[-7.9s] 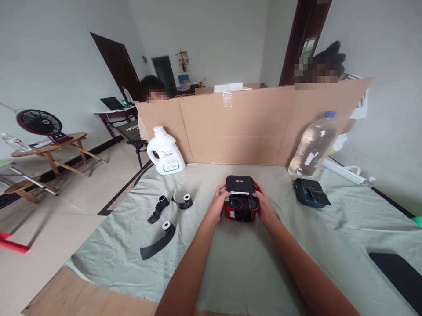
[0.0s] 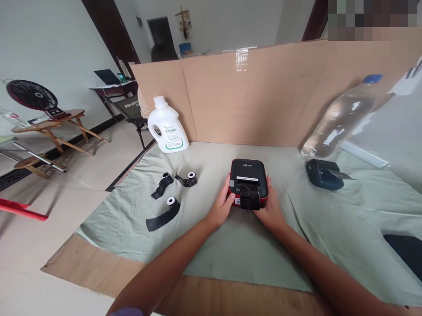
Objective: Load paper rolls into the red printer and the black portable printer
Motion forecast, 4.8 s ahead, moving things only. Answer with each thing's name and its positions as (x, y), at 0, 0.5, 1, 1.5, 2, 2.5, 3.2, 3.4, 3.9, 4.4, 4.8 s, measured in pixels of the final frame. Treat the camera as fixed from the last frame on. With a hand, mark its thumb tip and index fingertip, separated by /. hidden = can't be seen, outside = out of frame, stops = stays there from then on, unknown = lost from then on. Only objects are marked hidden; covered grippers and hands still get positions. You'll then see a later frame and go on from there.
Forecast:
red printer with black lid: (249, 183) (247, 181) (248, 180) (247, 181) (247, 182) (247, 186) (243, 182) (240, 182) stops
black paper roll with long tail: hidden hidden hidden hidden hidden (248, 193) (240, 186) (227, 178) (139, 204) (147, 208) (147, 208)
small black paper roll: (164, 182) (164, 182) (164, 182) (164, 182) (164, 182) (164, 182) (164, 182) (164, 182) (164, 182) (163, 180) (159, 173)
left hand: (234, 192)/(230, 174) (233, 192)/(234, 185) (233, 192)/(234, 184) stops

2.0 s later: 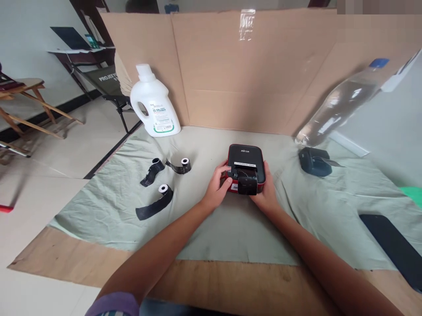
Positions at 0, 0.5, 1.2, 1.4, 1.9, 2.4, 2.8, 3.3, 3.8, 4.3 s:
black paper roll with long tail: hidden (246, 179) (239, 172) (228, 164) (127, 192) (136, 196) stops
small black paper roll: (154, 169) (154, 169) (154, 169) (154, 169) (154, 169) (153, 167) (148, 159) (225, 156) (243, 168) (239, 168)
right hand: (243, 187)/(263, 160) (264, 184)/(261, 163) (224, 157)/(221, 152) (222, 159)/(221, 154) (132, 192)/(129, 187) (155, 162)/(148, 159) (153, 164)/(150, 158) (229, 151)/(225, 143) (245, 158)/(240, 152) (243, 162)/(237, 162)

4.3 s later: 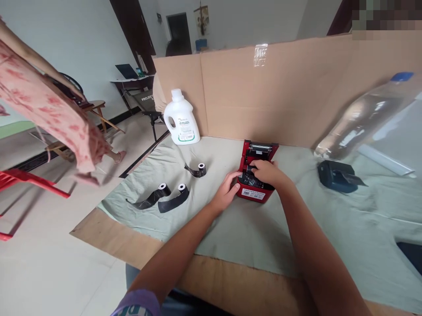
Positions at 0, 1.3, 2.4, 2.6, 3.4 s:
left hand: (239, 183)/(242, 174) (256, 181)/(259, 181) (242, 171)/(244, 161) (244, 170)/(244, 161) (243, 167)/(243, 161)
right hand: (255, 170)/(249, 170) (277, 146)/(275, 151) (271, 175)/(269, 162) (271, 176)/(269, 163) (274, 170)/(270, 163)

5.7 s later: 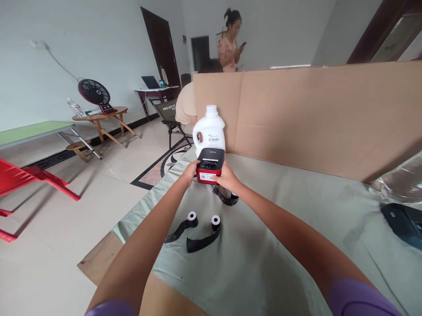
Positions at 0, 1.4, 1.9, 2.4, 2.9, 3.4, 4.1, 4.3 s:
black portable printer: (404, 223) (397, 229) (303, 224) (309, 227) (308, 226) stops
left hand: (201, 159)/(204, 160) outside/(351, 307) outside/(347, 307) outside/(333, 304) (286, 220)/(289, 210) (286, 221)/(293, 216) stops
right hand: (212, 176)/(215, 161) (384, 222)/(397, 212) (293, 224)/(305, 209) (327, 201)/(315, 201) (325, 203)/(314, 200) (329, 203)/(317, 200) stops

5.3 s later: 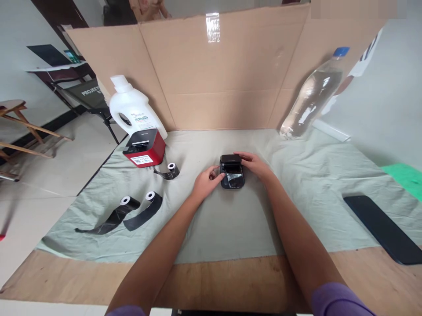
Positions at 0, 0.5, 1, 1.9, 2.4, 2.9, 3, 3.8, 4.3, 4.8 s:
black portable printer: (232, 172) (232, 170) (232, 168) (231, 169) (232, 166) (233, 162) (232, 168) (233, 172) stops
black paper roll with white core: (233, 175) (233, 175) (232, 169) (131, 178) (141, 182) stops
black paper roll with white core: (171, 171) (171, 171) (171, 171) (171, 170) (170, 170) (181, 165) (192, 164) (231, 168) (231, 173) (232, 177)
right hand: (238, 160)/(233, 154) (236, 156)/(238, 158) (234, 168)/(232, 162) (139, 178)/(133, 176) (173, 167)/(161, 164) (179, 162)/(179, 155) (190, 160)/(190, 152) (231, 159)/(225, 157) (232, 152)/(229, 150) (237, 158)/(233, 156)

